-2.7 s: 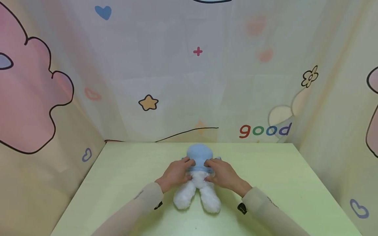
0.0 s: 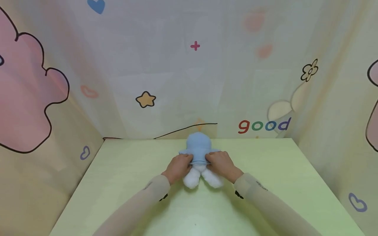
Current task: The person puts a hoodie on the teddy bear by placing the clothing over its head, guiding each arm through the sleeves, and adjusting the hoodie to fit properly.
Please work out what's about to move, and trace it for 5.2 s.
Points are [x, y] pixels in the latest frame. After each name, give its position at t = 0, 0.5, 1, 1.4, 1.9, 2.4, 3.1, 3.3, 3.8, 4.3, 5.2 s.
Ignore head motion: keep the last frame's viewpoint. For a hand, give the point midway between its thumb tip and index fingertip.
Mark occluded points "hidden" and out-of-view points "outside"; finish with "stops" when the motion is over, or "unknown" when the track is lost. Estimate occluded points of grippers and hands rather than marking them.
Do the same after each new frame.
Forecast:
white teddy bear: [200, 168] [201, 168] [200, 169] [201, 172] [200, 174] [201, 168] [198, 167] [199, 168] [199, 164] [193, 161] [200, 163]
left hand: [193, 161] [196, 161] [197, 162] [202, 158] [196, 167] [193, 161] [185, 161] [186, 160] [188, 150] [188, 147] [190, 160]
right hand: [211, 160] [209, 159] [206, 162] [206, 160] [207, 168] [215, 159] [205, 155] [206, 155] [210, 148] [208, 148] [213, 149]

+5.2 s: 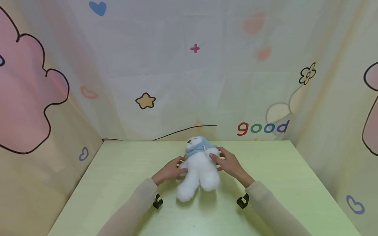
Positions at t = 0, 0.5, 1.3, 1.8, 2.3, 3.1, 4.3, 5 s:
light blue toy hoodie: [200, 148] [198, 151] [199, 151] [199, 152] [200, 156] [201, 169] [197, 160] [198, 158]
left hand: [189, 161] [189, 159] [189, 157] [196, 159] [197, 162] [195, 169] [188, 166] [191, 163]
right hand: [212, 150] [215, 157] [215, 155] [208, 158] [207, 162] [210, 169] [211, 162] [203, 162]

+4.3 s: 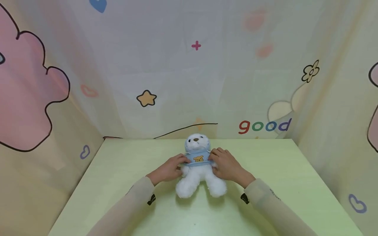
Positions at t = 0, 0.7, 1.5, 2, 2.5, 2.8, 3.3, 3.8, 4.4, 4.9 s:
left hand: [189, 165] [192, 162] [193, 160] [192, 159] [191, 160] [190, 159] [189, 159] [183, 157] [186, 155] [187, 153]
right hand: [212, 161] [205, 161] [201, 160] [200, 161] [200, 161] [199, 162] [198, 162] stops

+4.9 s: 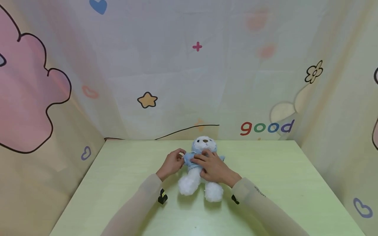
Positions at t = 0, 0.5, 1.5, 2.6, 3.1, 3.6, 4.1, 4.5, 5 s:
light blue toy hoodie: [194, 160] [195, 160] [194, 160] [208, 157] [208, 156] [209, 158] stops
left hand: [188, 155] [188, 155] [183, 154] [208, 158] [211, 160] [212, 163] stops
right hand: [198, 161] [198, 161] [198, 163] [220, 158] [219, 160] [217, 164] [217, 162] [217, 162] [217, 157]

